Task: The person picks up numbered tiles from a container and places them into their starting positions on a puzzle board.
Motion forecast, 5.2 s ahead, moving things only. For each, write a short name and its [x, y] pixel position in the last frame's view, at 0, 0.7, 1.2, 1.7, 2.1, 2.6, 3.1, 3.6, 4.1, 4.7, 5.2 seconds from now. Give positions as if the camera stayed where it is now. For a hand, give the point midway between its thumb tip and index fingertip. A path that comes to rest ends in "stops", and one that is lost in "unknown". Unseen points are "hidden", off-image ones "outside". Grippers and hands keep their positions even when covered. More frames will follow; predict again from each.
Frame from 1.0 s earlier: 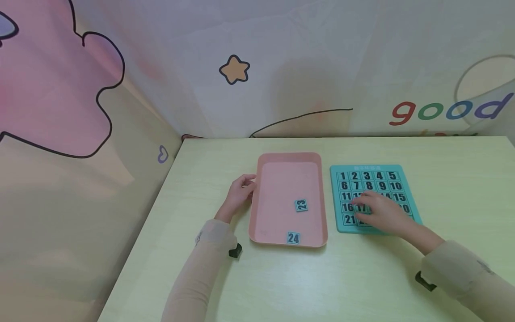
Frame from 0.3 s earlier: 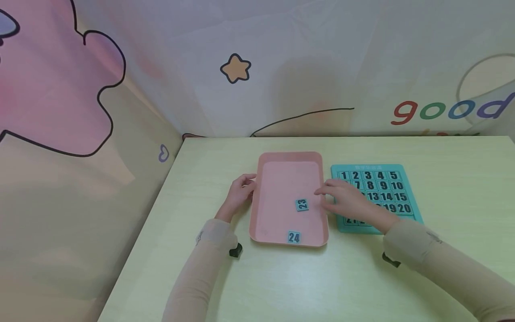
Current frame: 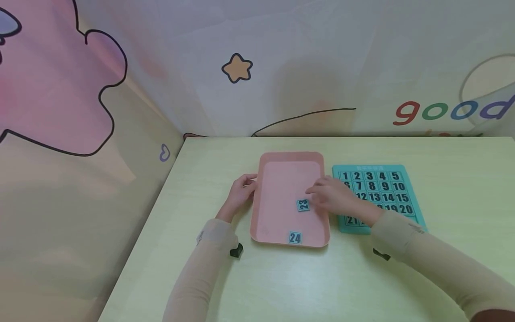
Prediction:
teal number 23 tile: [303, 205] [302, 205] [299, 206] [301, 202] [314, 200] [347, 199] [373, 207] [380, 218] stops
right hand: [309, 196] [301, 199] [301, 202] [303, 200] [314, 198] [345, 197] [371, 205] [377, 214] [377, 216] [373, 215] [355, 213]

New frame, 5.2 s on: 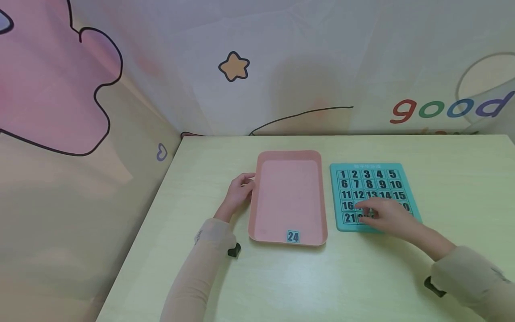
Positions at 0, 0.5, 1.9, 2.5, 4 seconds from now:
teal number 24 tile: [293, 236] [293, 236] [293, 234] [311, 218] [392, 218]
right hand: [353, 211] [323, 213] [292, 231] [311, 216] [386, 215]

